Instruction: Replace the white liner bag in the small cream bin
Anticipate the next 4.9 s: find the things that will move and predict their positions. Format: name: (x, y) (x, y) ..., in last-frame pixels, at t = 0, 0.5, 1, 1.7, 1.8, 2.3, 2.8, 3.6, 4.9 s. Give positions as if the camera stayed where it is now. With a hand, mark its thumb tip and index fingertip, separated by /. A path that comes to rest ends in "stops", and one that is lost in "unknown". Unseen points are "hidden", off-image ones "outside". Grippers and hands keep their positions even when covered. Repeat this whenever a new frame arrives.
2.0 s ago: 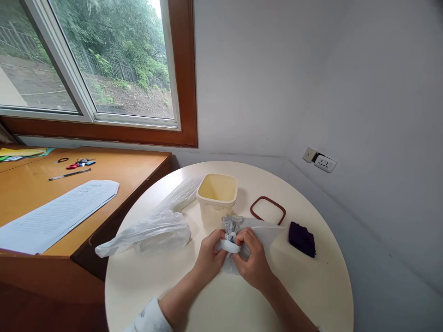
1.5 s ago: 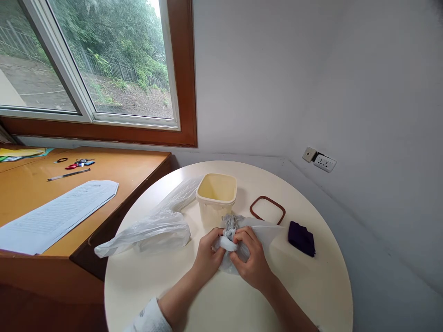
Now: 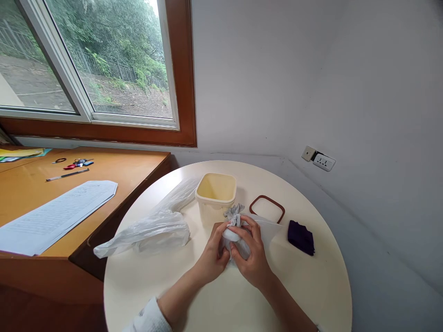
white liner bag with crumpled paper: (236, 236) (239, 242) (242, 240) (242, 241) (241, 242) (238, 239) (242, 239) (247, 238) (248, 242)
left hand: (229, 249)/(232, 222) (221, 249)/(228, 223) (222, 247)/(219, 253) (227, 249)/(221, 255) (229, 248)/(227, 253) (226, 258)/(235, 234) (230, 251)/(234, 240) (224, 247)/(235, 241) (226, 243)/(235, 238)
right hand: (235, 244)/(229, 229) (250, 232)/(248, 225) (262, 227)/(258, 220) (260, 226)/(258, 221) (258, 228)/(255, 222) (247, 236)/(247, 229) (257, 229)/(255, 217) (272, 218)/(275, 214) (275, 218)/(258, 210)

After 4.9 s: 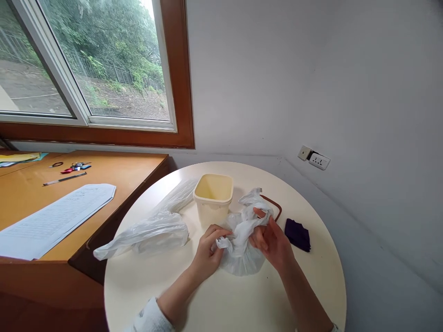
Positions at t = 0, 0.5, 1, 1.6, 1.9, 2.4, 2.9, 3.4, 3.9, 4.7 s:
white liner bag with crumpled paper: (244, 240) (257, 219) (242, 154) (216, 157) (213, 161) (216, 172) (212, 161) (205, 160) (211, 162) (215, 163)
left hand: (224, 242)/(232, 236) (220, 233)/(223, 226) (214, 227)/(215, 223) (214, 226)/(213, 221) (214, 226)/(214, 221) (214, 226)/(214, 221) (214, 226)/(213, 221) (215, 227)/(213, 222) (214, 227)/(212, 222) (209, 194)/(180, 169)
right hand: (271, 216)/(254, 209) (298, 175)/(281, 177) (284, 90)/(269, 103) (236, 92)/(229, 103) (228, 95)/(223, 107) (222, 115)/(221, 123) (221, 102)/(221, 111) (218, 94)/(216, 105) (240, 111)/(242, 121) (250, 128)/(255, 134)

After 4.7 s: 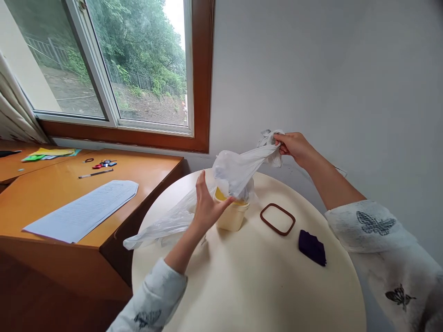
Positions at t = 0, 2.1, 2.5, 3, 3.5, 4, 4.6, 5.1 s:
white liner bag with crumpled paper: (237, 169) (242, 176) (249, 178) (253, 171) (244, 172) (248, 168) stops
right hand: (273, 139)/(278, 145) (248, 155)/(250, 160) (259, 140)/(257, 141) (263, 133)/(258, 131) (259, 143)/(258, 136) (272, 136)/(274, 136) (259, 133)/(256, 135) (276, 132)/(256, 139)

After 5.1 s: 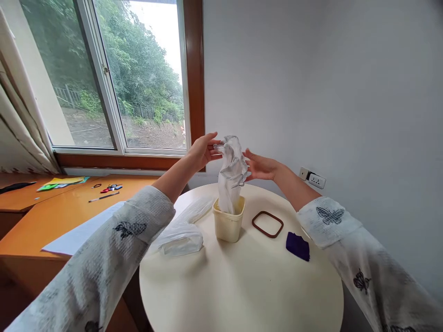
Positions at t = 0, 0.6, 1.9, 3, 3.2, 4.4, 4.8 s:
white liner bag with crumpled paper: (231, 177) (226, 175) (231, 190) (231, 219) (230, 214) (228, 221) (230, 214)
left hand: (219, 133)/(222, 142) (212, 143)/(206, 142) (187, 190)/(180, 192) (209, 239)/(194, 250) (244, 239)/(249, 241) (234, 207)/(232, 196) (227, 192)/(223, 187)
right hand: (243, 151)/(234, 156) (249, 166)/(252, 166) unknown

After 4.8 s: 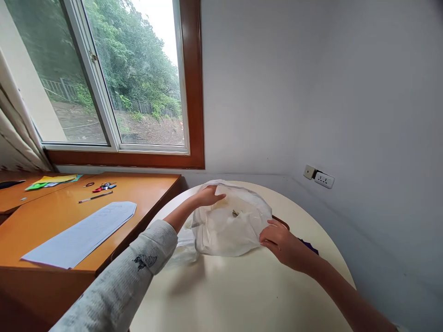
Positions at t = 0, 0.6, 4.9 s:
white liner bag with crumpled paper: (230, 221) (230, 223) (234, 249)
small cream bin: (228, 221) (228, 221) (238, 240)
left hand: (226, 196)/(223, 190) (224, 191)/(224, 189) (228, 227)/(226, 211)
right hand: (265, 239)/(261, 248) (259, 219)/(255, 223) (255, 236)/(249, 231)

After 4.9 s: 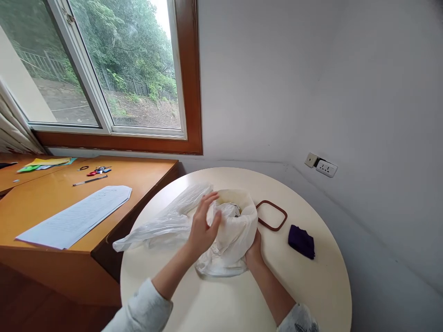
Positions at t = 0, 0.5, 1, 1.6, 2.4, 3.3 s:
white liner bag with crumpled paper: (227, 235) (226, 239) (225, 245) (223, 251) (227, 256) (231, 257)
small cream bin: (232, 226) (233, 226) (229, 236) (226, 245) (231, 251) (231, 251)
left hand: (221, 214)/(219, 197) (241, 235)/(225, 232) (218, 243)/(210, 243) (201, 253)/(199, 253) (204, 272)/(205, 262) (217, 276)/(184, 206)
right hand: (250, 223)/(244, 217) (247, 224)/(241, 220) (267, 218)/(262, 212) (227, 272)/(239, 265) (228, 279)/(241, 280) (254, 260)/(267, 206)

